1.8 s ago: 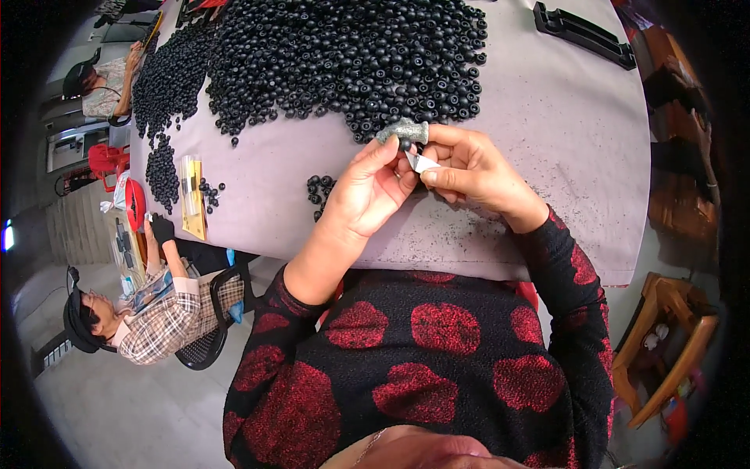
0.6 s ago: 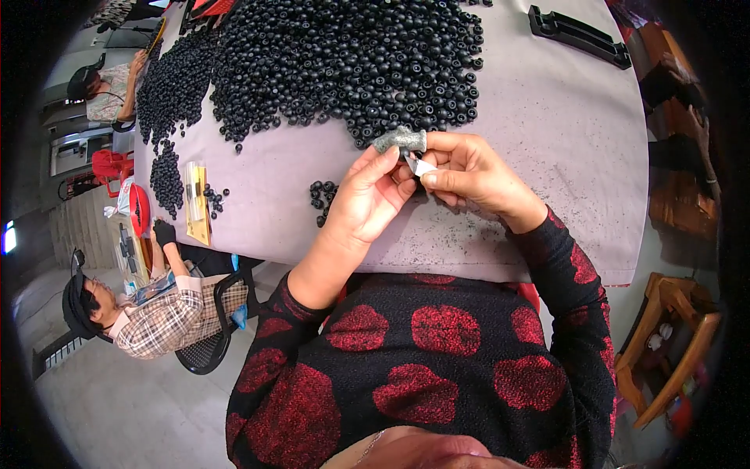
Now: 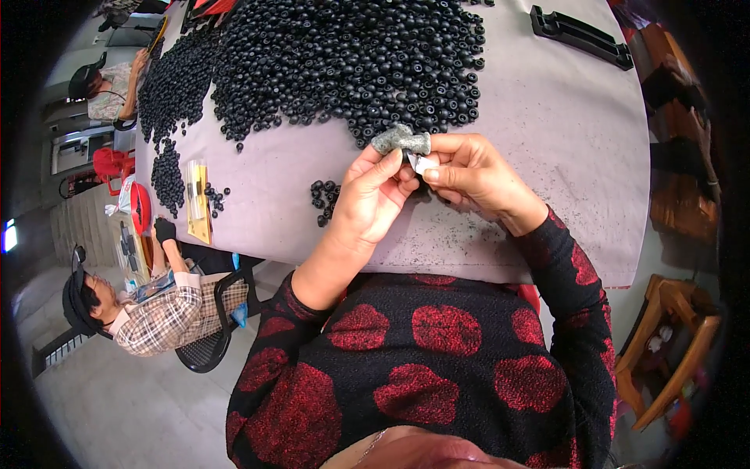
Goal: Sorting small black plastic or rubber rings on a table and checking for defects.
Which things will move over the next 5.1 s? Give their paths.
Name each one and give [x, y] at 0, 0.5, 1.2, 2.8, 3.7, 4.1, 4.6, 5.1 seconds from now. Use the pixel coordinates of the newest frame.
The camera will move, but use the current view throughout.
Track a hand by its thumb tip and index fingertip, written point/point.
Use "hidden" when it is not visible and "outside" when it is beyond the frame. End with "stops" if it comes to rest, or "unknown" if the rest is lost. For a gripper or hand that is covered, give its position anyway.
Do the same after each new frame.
small blade with white wrapped handle: [425, 165] [433, 151] [431, 159] [424, 169] [434, 140] [446, 127] [493, 100] [481, 93]
left hand: [393, 151]/[399, 138] [393, 150]/[404, 133] [392, 161]/[397, 130] [393, 157]/[404, 142] [322, 178]/[321, 170] [330, 138]/[323, 129] [349, 127]/[341, 117] [342, 123]/[333, 114]
right hand: [425, 168]/[406, 163] [432, 155]/[416, 150] [431, 167]/[410, 152] [426, 179]/[410, 169] [432, 151]/[419, 139] [445, 135]/[430, 116] [490, 103]/[484, 95] [477, 97]/[473, 94]

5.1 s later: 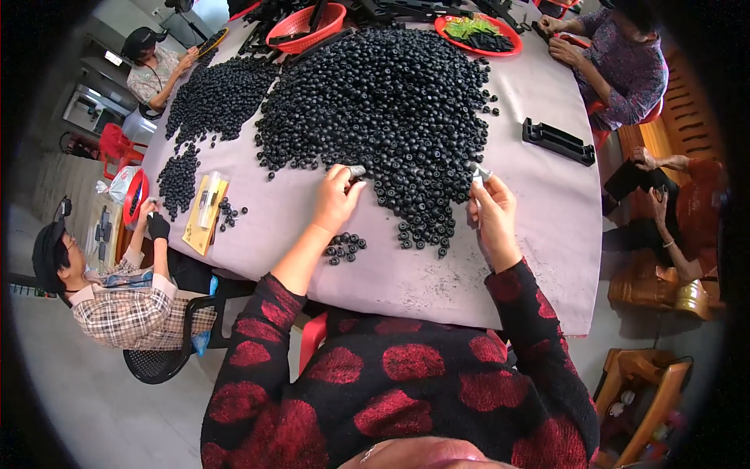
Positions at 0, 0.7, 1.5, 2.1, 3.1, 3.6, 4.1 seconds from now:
small blade with white wrapped handle: [477, 179] [469, 180] [442, 218] [437, 228] [440, 221] [453, 205] [448, 207]
small black ring: hidden hidden [425, 204] [422, 215] [425, 220] hidden hidden
left hand: [363, 185]/[359, 175] [352, 181]/[345, 176] [418, 198]/[423, 181] [414, 208]/[424, 196] [420, 214]/[425, 192] [361, 213]/[363, 205] [362, 168]/[359, 161]
right hand: [474, 182]/[471, 180] [466, 184]/[463, 177] [442, 223]/[433, 187] [435, 235]/[423, 217] [439, 225]/[426, 220] [450, 209]/[440, 193] [447, 211]/[438, 197]

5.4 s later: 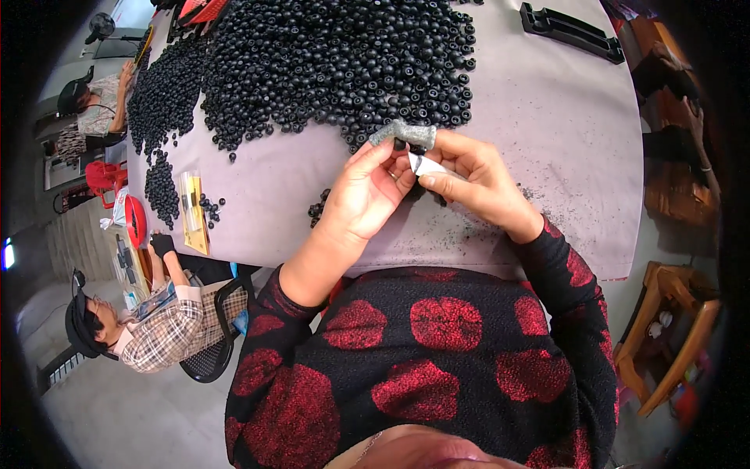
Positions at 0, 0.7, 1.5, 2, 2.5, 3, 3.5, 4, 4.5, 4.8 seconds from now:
small blade with white wrapped handle: [424, 165] [425, 170] [425, 171] [432, 160] [426, 170] [428, 171] [437, 144] [438, 141] [426, 165] [419, 175]
small black ring: [400, 143] [409, 151] [407, 155] [413, 156] [408, 154] [410, 157] hidden hidden hidden hidden
small black ring: hidden hidden hidden hidden hidden hidden hidden hidden [383, 149] [405, 155]
left hand: [386, 141]/[395, 135] [393, 149]/[403, 137] [390, 153]/[401, 140] [399, 151]/[409, 137] [396, 150]/[404, 136] [397, 155]/[405, 139] [320, 189]/[319, 183] [366, 142]/[360, 128] [371, 146]/[377, 136] [390, 149]/[401, 139]
right hand: [425, 173]/[406, 140] [425, 178]/[404, 149] [426, 181]/[403, 157] [430, 167]/[411, 162] [425, 180]/[404, 156] [427, 177]/[406, 161] [434, 150]/[421, 140] [436, 148]/[424, 137] [425, 175]/[410, 148] [416, 187]/[400, 148]

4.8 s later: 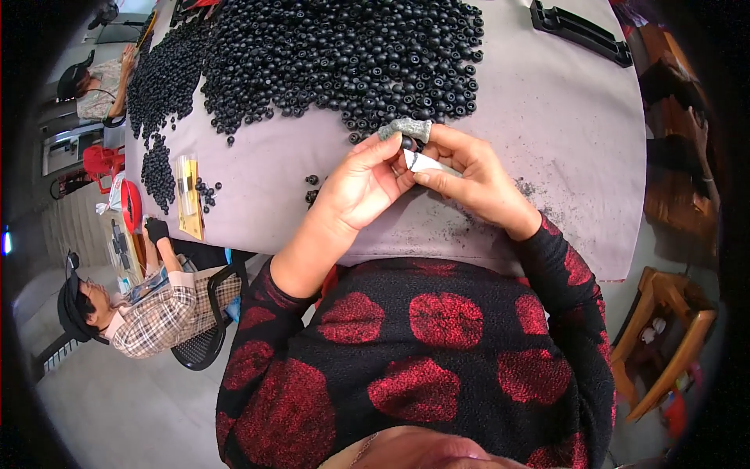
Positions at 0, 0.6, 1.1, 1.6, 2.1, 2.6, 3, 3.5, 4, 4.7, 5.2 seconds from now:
small blade with white wrapped handle: [421, 163] [422, 165] [424, 168] [428, 166] [428, 168] [428, 161] [429, 168] [431, 162] [437, 137] [435, 140] [430, 143]
small black ring: [407, 142] [405, 146] [408, 152] [408, 155] [408, 157] [410, 161] [409, 157] [400, 166] hidden hidden hidden
left hand: [392, 135]/[403, 126] [390, 140]/[400, 131] [393, 147]/[409, 135] [395, 151]/[407, 134] [397, 151]/[410, 133] [399, 155]/[413, 134] [398, 153]/[413, 129] [388, 163]/[398, 129] [320, 169]/[317, 164] [353, 127]/[344, 118] [373, 133]/[375, 122]
right hand: [417, 175]/[402, 135] [422, 172]/[403, 147] [426, 176]/[401, 152] [428, 176]/[405, 159] [428, 180]/[405, 159] [427, 170]/[408, 161] [430, 178]/[406, 155] [431, 171]/[410, 154] [435, 146]/[419, 128] [432, 147]/[417, 130] [429, 151]/[414, 139]

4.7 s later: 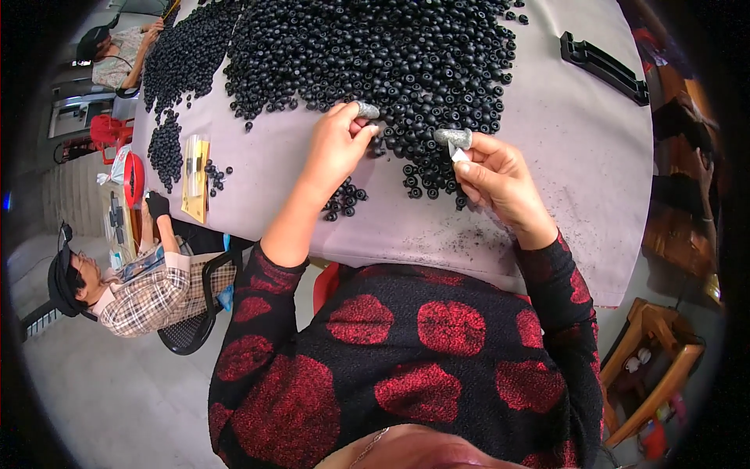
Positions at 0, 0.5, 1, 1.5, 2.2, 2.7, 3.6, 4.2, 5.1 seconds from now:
small blade with white wrapped handle: [459, 155] [455, 157] [452, 162] [444, 181] [444, 180] [450, 172] [464, 152] [463, 151] [423, 217]
small black ring: hidden [407, 144] [420, 154] [427, 161] [428, 165] [433, 170] hidden hidden hidden
left hand: [377, 130]/[369, 120] [399, 139]/[403, 128] [410, 153]/[415, 140] [417, 161]/[425, 128] [416, 160]/[435, 145] [420, 166]/[437, 144] [336, 164]/[338, 157] [379, 149]/[378, 135] [392, 182]/[403, 175]
right hand: [456, 161]/[443, 143] [453, 164]/[439, 151] [451, 168]/[437, 151] [444, 192]/[427, 168] [446, 188]/[425, 164] [451, 182]/[428, 164] [461, 158]/[446, 139] [461, 157]/[445, 138] [424, 232]/[405, 201]

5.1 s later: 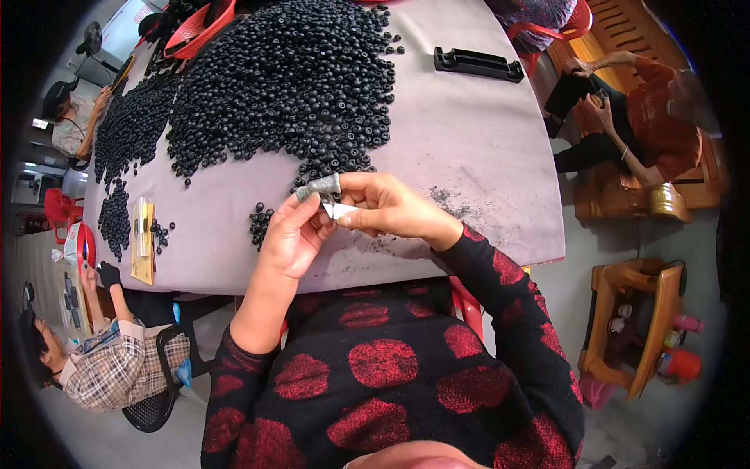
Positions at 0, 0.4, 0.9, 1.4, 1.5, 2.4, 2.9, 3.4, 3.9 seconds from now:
small blade with white wrapped handle: [339, 211] [354, 218] [341, 188] [344, 184] [342, 187] [346, 192] [351, 186] [358, 172] [357, 177]
small black ring: [323, 199] [340, 197] [325, 179] [331, 177] [329, 178] [332, 185] [337, 185] hidden hidden
left hand: [310, 195]/[318, 189] [326, 197]/[337, 186] [312, 176]/[323, 169] [313, 171]/[328, 166] [310, 173]/[326, 167] [318, 182]/[327, 174] [325, 181]/[334, 174] [253, 193]/[251, 183] [297, 193]/[288, 178]
right hand: [342, 222]/[321, 203] [356, 226]/[335, 196] [342, 195]/[323, 181] [344, 186]/[330, 180] [343, 189]/[328, 182] [345, 198]/[330, 189] [351, 190]/[335, 187] [358, 177]/[344, 170] [355, 181]/[342, 172]

